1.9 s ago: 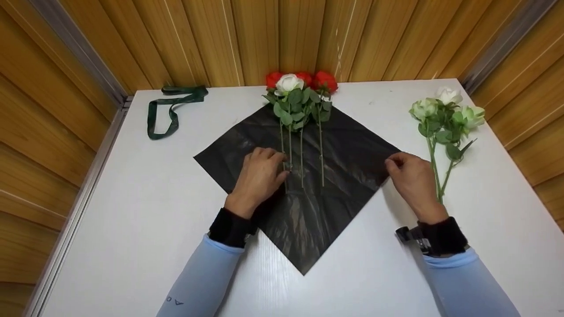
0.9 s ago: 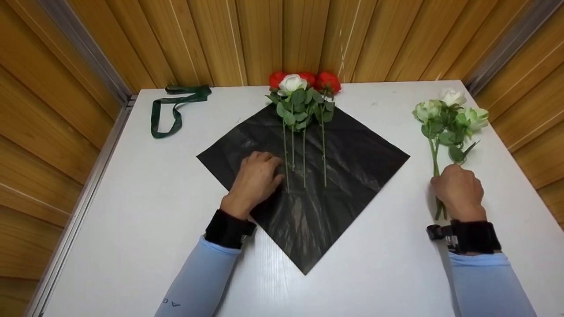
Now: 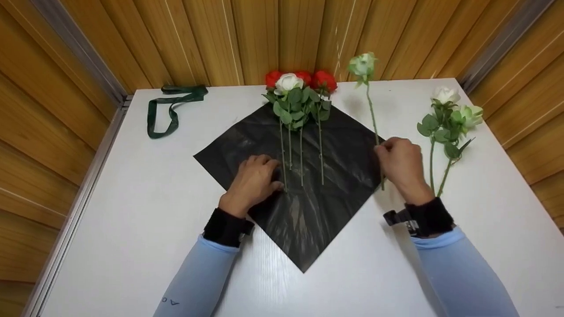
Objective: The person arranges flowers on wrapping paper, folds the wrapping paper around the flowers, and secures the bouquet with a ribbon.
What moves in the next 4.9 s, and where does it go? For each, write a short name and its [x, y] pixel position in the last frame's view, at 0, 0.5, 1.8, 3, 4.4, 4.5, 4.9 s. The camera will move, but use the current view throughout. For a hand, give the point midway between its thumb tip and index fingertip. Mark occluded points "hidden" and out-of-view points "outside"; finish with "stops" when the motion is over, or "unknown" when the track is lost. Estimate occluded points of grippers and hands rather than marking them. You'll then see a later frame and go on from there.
small pale green rose: [373, 116] [318, 113] [312, 121] stops
right hand: [384, 149] [327, 144] [327, 147] [398, 159] [457, 190] stops

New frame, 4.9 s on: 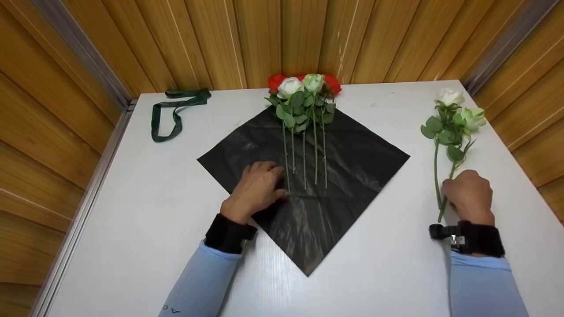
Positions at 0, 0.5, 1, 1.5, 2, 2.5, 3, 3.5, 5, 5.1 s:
large green leafy rose: [457, 156] [451, 142] [408, 131] [331, 122] [311, 109] [286, 104] [298, 114] [288, 112] [288, 120] [288, 120]
left hand: [290, 185] [290, 183] [299, 180] [320, 180] [316, 178] [294, 153] [303, 157] [296, 153] [290, 166] [288, 170]
right hand: [458, 193] [446, 181] [408, 165] [336, 166] [313, 163] [329, 167] [325, 170] [323, 172] [342, 171] [351, 171]

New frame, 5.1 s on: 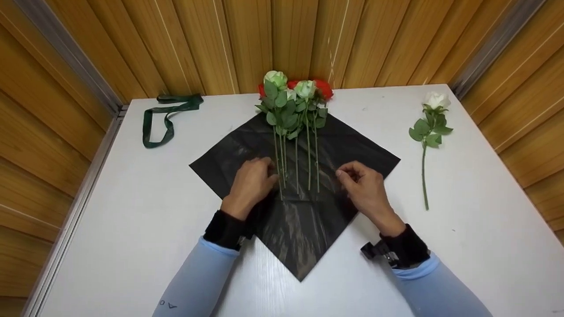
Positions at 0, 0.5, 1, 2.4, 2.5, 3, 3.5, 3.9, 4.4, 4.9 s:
white rose: [425, 144] [425, 144] [425, 143] [416, 121] [402, 113] [318, 115] [300, 120] [295, 125] [291, 130] [293, 131]
left hand: [281, 175] [277, 188] [283, 195] stops
right hand: [342, 176] [385, 167] [424, 181] [411, 167] [397, 163] [323, 164] [307, 166] [303, 169] [298, 171] [316, 183]

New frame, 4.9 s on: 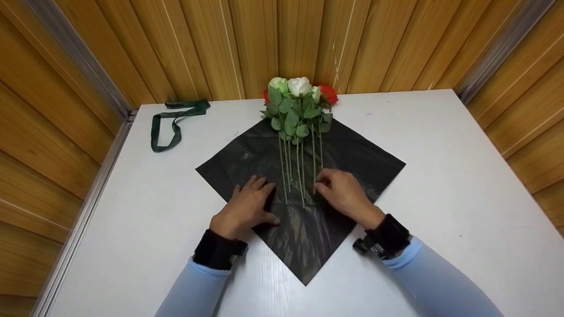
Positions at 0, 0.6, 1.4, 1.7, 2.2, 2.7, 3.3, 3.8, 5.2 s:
left hand: [282, 207] [279, 220] [277, 219] [269, 204] [261, 196] [268, 198] [288, 198] [281, 200] [238, 205]
right hand: [321, 187] [344, 221] [356, 203] [354, 201] [358, 203] [343, 203] [325, 205] [351, 206] [335, 206]

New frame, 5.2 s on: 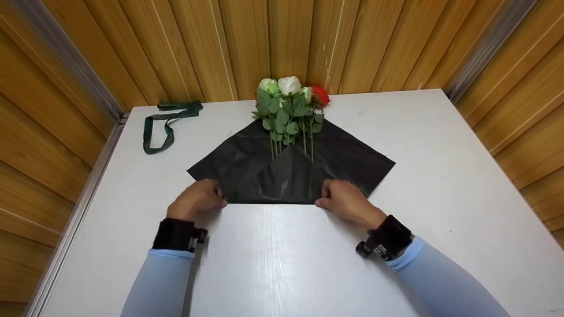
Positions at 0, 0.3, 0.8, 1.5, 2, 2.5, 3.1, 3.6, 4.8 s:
left hand: [228, 205] [221, 198] [275, 203] [273, 204] [274, 205] [265, 205] [226, 204] [218, 190] [223, 183]
right hand: [325, 205] [326, 205] [327, 205] [371, 197] [323, 200] stops

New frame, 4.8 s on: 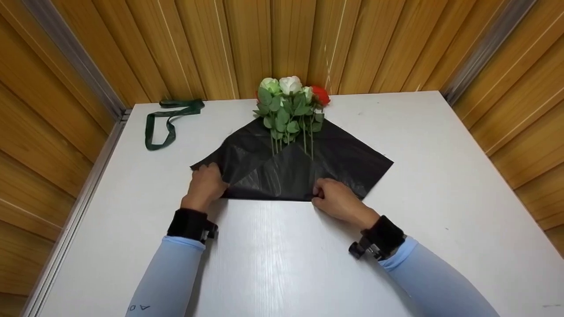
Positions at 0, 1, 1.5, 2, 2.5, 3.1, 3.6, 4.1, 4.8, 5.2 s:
left hand: [224, 179] [227, 152] [242, 159] [228, 170] [240, 176] [243, 180] [263, 173] [252, 174] [254, 176] [258, 179]

